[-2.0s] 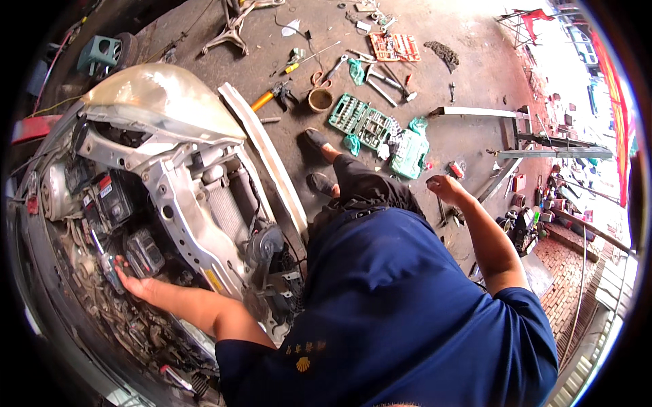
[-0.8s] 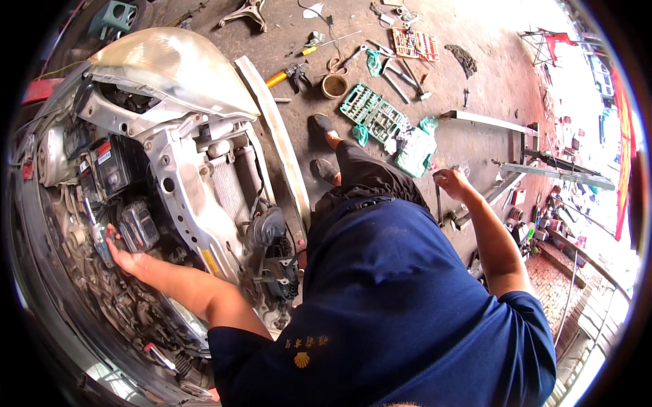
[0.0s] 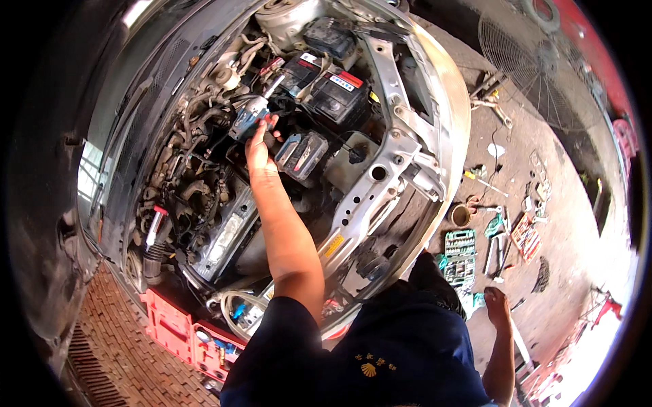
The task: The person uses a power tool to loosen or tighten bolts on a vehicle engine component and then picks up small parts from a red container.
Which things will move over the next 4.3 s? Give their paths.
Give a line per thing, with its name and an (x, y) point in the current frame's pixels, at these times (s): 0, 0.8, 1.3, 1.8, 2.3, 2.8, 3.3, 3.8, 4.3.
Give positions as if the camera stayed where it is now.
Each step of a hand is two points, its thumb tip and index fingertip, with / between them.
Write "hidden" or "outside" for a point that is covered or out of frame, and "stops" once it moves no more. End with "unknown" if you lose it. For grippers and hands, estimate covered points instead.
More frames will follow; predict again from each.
right hand: (487, 294)/(488, 289) (305, 75)/(289, 72) (303, 83)/(291, 73) (297, 79)/(285, 74) (297, 77)/(288, 72) (300, 78)/(290, 69) (304, 68)/(295, 58) (302, 72)/(295, 70) (301, 74)/(295, 72)

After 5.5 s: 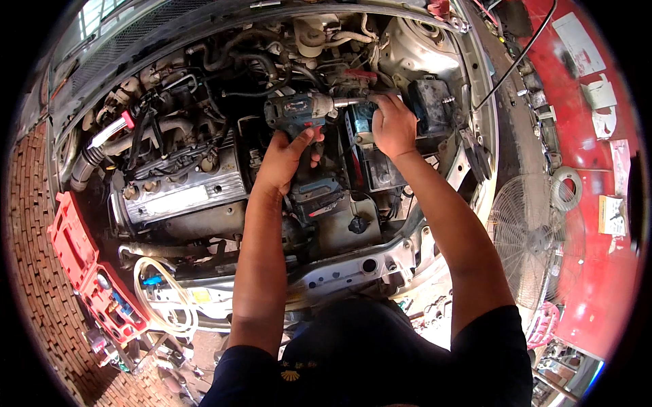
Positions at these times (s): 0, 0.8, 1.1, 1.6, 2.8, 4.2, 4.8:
black-handled pliers: (474, 154) (474, 154) (474, 154) (474, 154) (474, 154) (443, 204) (432, 114)
right hand: (379, 109)/(373, 98) (380, 107)/(376, 98) (383, 106)/(379, 94) (379, 108)/(376, 98) (382, 104)/(388, 90) (471, 188)/(431, 189) (434, 138)/(447, 138)

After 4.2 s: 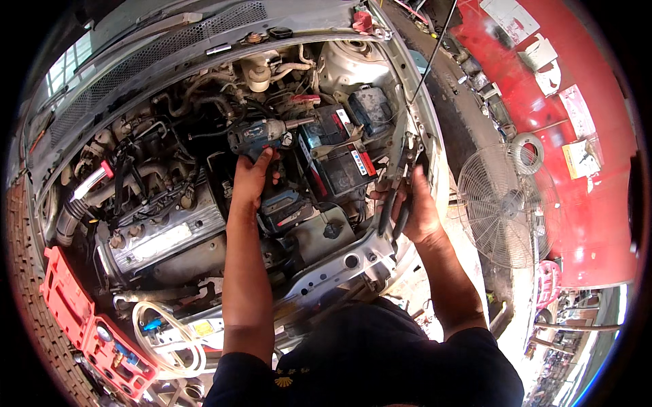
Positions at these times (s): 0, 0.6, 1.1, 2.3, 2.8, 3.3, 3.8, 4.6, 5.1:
black-handled pliers: (401, 188) (372, 115) (344, 110) stops
right hand: (421, 167)/(388, 179) (377, 134)/(389, 132) (366, 117)/(374, 106) (357, 116)/(365, 103) (357, 119)/(369, 107) (361, 122)/(366, 107) (366, 125)/(367, 107) (372, 115)/(365, 95) (374, 115)/(367, 97)

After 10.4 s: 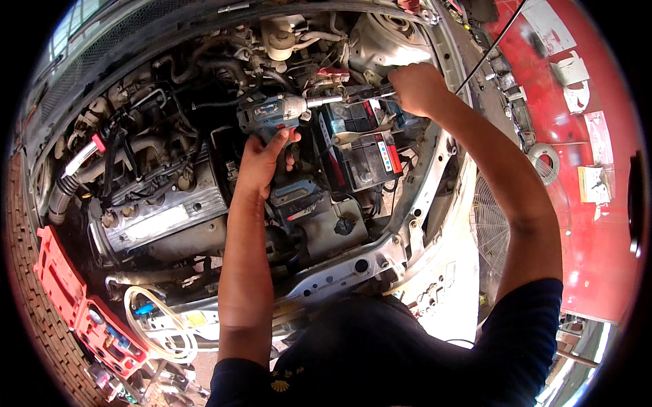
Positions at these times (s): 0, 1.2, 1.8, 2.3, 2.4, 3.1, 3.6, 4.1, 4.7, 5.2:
black-handled pliers: (372, 92) hidden (443, 131) stops
left hand: (287, 130)/(290, 129) (285, 129)/(288, 128) (283, 130)/(286, 131) (284, 129)/(286, 128) (284, 129)/(285, 129) (274, 134)/(275, 134) (266, 128)/(281, 135) (270, 130)/(281, 135) stops
right hand: (405, 93)/(405, 85) (390, 108)/(385, 86) (356, 117)/(345, 103) (366, 95)/(354, 84) (367, 94)/(355, 82) (361, 93)/(347, 79) (360, 89)/(346, 77) (343, 92)/(341, 81) (337, 97)/(337, 85) (343, 98)/(345, 86)

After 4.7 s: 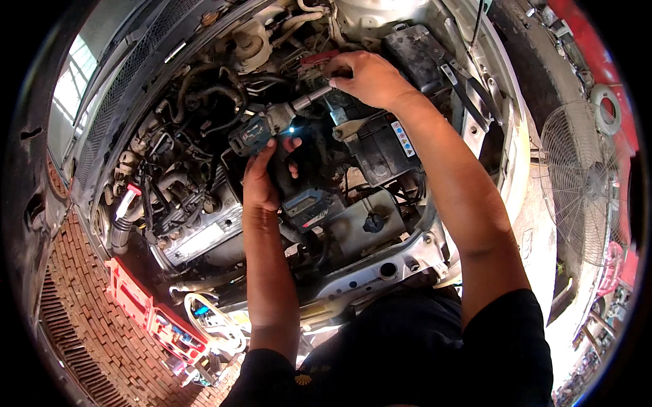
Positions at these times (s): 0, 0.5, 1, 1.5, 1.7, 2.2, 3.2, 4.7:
blue cordless impact wrench: (262, 128) (265, 127) (254, 132) (183, 191) (171, 278) (228, 406) (268, 304) (229, 293)
left hand: (271, 140)/(284, 138) (275, 139)/(289, 138) (266, 141)/(279, 139) (195, 204)/(215, 177) (170, 288)/(184, 253) (242, 396)/(217, 364) (303, 313)/(290, 294) (248, 334)/(232, 299)
right hand: (334, 82)/(332, 68) (341, 81)/(342, 65) (341, 80)/(342, 65) (338, 77)/(340, 60) (334, 77)/(335, 59) (389, 170)/(377, 138) (453, 317)/(455, 305) (413, 352)/(412, 350)

